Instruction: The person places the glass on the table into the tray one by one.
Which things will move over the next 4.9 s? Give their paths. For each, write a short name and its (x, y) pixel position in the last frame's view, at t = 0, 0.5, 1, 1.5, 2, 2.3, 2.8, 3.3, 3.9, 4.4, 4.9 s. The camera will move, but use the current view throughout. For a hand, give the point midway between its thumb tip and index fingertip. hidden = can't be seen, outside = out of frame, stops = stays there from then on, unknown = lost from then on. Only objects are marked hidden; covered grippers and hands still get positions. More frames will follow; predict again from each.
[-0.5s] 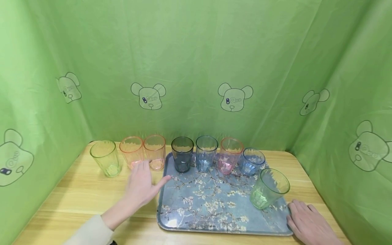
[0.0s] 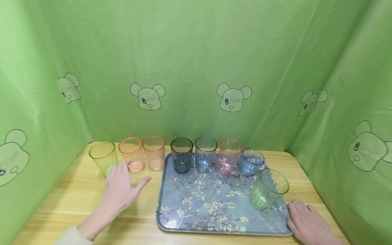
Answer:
light green glass: (105, 159) (105, 159) (105, 159) (105, 159) (105, 159) (105, 159) (105, 159) (107, 160) (103, 165) (109, 170) (119, 174)
left hand: (150, 167) (124, 166) (112, 163) (111, 161) (114, 159) (116, 159) (114, 157) (115, 158) (112, 164) (119, 172) (129, 172)

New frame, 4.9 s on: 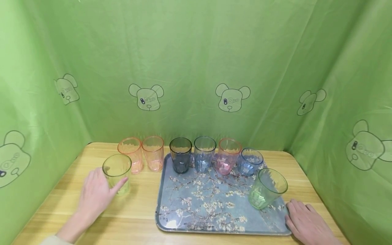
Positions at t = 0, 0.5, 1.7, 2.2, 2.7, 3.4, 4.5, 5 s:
light green glass: (118, 174) (131, 174) (164, 180) (178, 186) (193, 192) (209, 191) (229, 191) (234, 188)
left hand: (128, 173) (140, 172) (171, 179) (183, 184) (198, 188) (213, 188) (234, 188) (239, 186)

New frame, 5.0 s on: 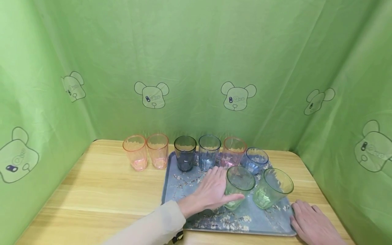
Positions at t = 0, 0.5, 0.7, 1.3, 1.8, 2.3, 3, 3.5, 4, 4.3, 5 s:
left hand: (243, 185) (246, 182) (246, 181) (247, 180) (236, 182) (217, 181) (188, 174) (167, 166) (146, 152) (140, 148) (141, 149)

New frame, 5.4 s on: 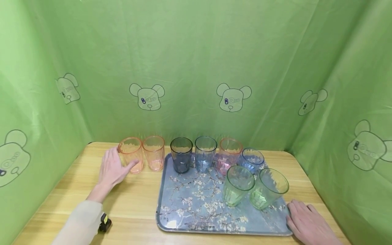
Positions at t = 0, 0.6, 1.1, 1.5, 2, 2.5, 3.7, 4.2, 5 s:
pink glass: (132, 154) (132, 154) (132, 154) (131, 155) (129, 159) (129, 165) (149, 172) (162, 175) (179, 179)
left hand: (139, 152) (141, 153) (140, 153) (140, 154) (138, 159) (137, 164) (156, 173) (169, 175) (187, 179)

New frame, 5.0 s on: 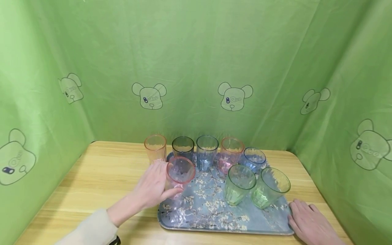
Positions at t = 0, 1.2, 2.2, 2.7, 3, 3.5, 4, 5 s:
pink glass: (180, 178) (200, 185) (210, 186) stops
left hand: (188, 178) (207, 184) (216, 185) (217, 184) (218, 184) (219, 183) (217, 183) (192, 179)

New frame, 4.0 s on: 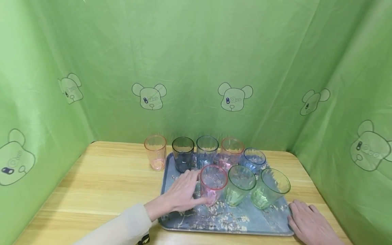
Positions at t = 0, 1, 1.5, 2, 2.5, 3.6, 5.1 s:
left hand: (217, 183) (192, 180) (176, 175) (155, 165) (150, 157) (161, 152) (166, 152)

